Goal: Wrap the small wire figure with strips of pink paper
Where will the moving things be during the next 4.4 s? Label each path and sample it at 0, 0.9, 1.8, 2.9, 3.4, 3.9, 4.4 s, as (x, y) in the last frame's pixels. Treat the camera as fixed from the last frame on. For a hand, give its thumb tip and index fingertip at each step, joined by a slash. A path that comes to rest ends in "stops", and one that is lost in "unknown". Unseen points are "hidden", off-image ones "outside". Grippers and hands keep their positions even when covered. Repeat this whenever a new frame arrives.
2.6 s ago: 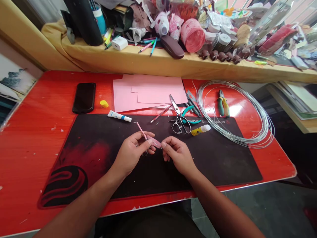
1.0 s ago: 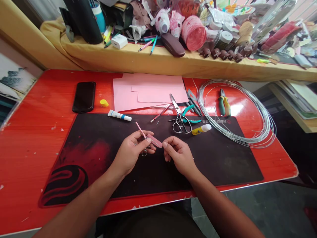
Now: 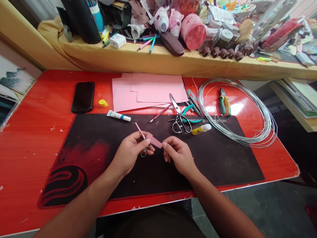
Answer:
pink paper strip: (155, 141) (155, 142) (156, 144) (157, 147) (157, 148) (155, 144) (155, 144)
left hand: (154, 139)/(152, 137) (154, 139)/(152, 137) (155, 141)/(153, 140) (154, 143)/(152, 141) (156, 145)/(155, 145) (152, 140)/(150, 138) (153, 141)/(151, 139)
right hand: (162, 142)/(164, 148) (161, 142)/(163, 148) (162, 142)/(161, 145) (162, 144)/(161, 153) (158, 150)/(159, 153) (160, 149)/(158, 149) (159, 148)/(160, 150)

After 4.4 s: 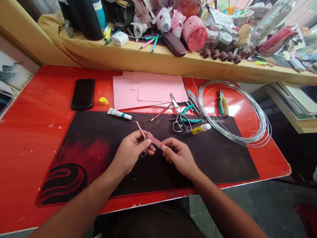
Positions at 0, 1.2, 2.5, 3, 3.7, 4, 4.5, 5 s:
left hand: (155, 139)/(152, 137) (154, 138)/(153, 137) (154, 136)/(154, 133) (153, 135)/(152, 132) (150, 135)/(149, 132) stops

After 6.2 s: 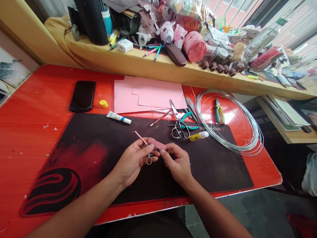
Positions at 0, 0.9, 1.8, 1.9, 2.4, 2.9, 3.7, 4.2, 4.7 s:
small wire figure: (149, 152) (150, 155) (152, 165) (152, 170) (159, 146) (164, 143) (167, 147) stops
pink paper strip: (158, 145) (158, 146) (158, 154) (158, 156) (151, 137) (154, 140) (156, 144) stops
left hand: (156, 145)/(154, 142) (146, 137)/(146, 132) (158, 156)/(157, 160) (159, 159)/(156, 164) (158, 140)/(157, 140) (161, 142)/(156, 141) (164, 146)/(161, 146) stops
right hand: (161, 150)/(161, 154) (162, 150)/(165, 156) (160, 156)/(163, 159) (159, 158)/(162, 160) (166, 148)/(162, 151) (167, 148)/(162, 148) (166, 146)/(166, 151) stops

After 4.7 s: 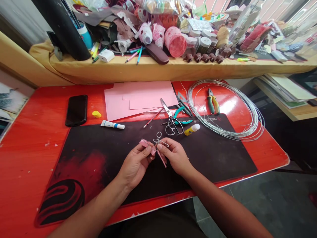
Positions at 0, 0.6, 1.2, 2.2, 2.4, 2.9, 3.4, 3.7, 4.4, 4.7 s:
left hand: (153, 145)/(152, 147) (155, 148)/(153, 148) (156, 147)/(153, 150) (155, 150)/(150, 153) (155, 150)/(151, 151) (155, 152)/(153, 148) (154, 152)/(153, 147) (154, 150)/(152, 150) (155, 151)/(149, 154) (154, 151)/(148, 153)
right hand: (157, 144)/(158, 149) (157, 145)/(159, 149) (154, 148)/(156, 152) (154, 149)/(155, 153) (155, 149)/(155, 152) (154, 149)/(155, 152) (155, 148)/(156, 152) (154, 148)/(156, 152) (154, 149)/(156, 152) (153, 152)/(155, 151)

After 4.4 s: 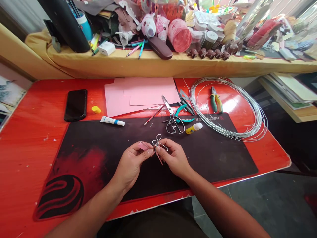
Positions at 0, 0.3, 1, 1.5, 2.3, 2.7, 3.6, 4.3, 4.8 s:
small wire figure: (158, 145) (157, 144) (158, 146) (159, 147) (156, 149) (156, 147) (154, 148) (153, 148) (151, 148)
left hand: (156, 150)/(149, 153) (154, 149)/(148, 152) (155, 149)/(150, 151) (152, 146)/(153, 144) (151, 142)/(148, 144) (147, 143)/(147, 141) (148, 144)/(146, 145) (147, 142)/(145, 143) (146, 144)/(143, 144)
right hand: (155, 147)/(156, 150) (154, 151)/(155, 149) (152, 154)/(157, 153) (155, 152)/(157, 154) (153, 155)/(154, 156) (153, 154)/(155, 154) (153, 154)/(153, 154) stops

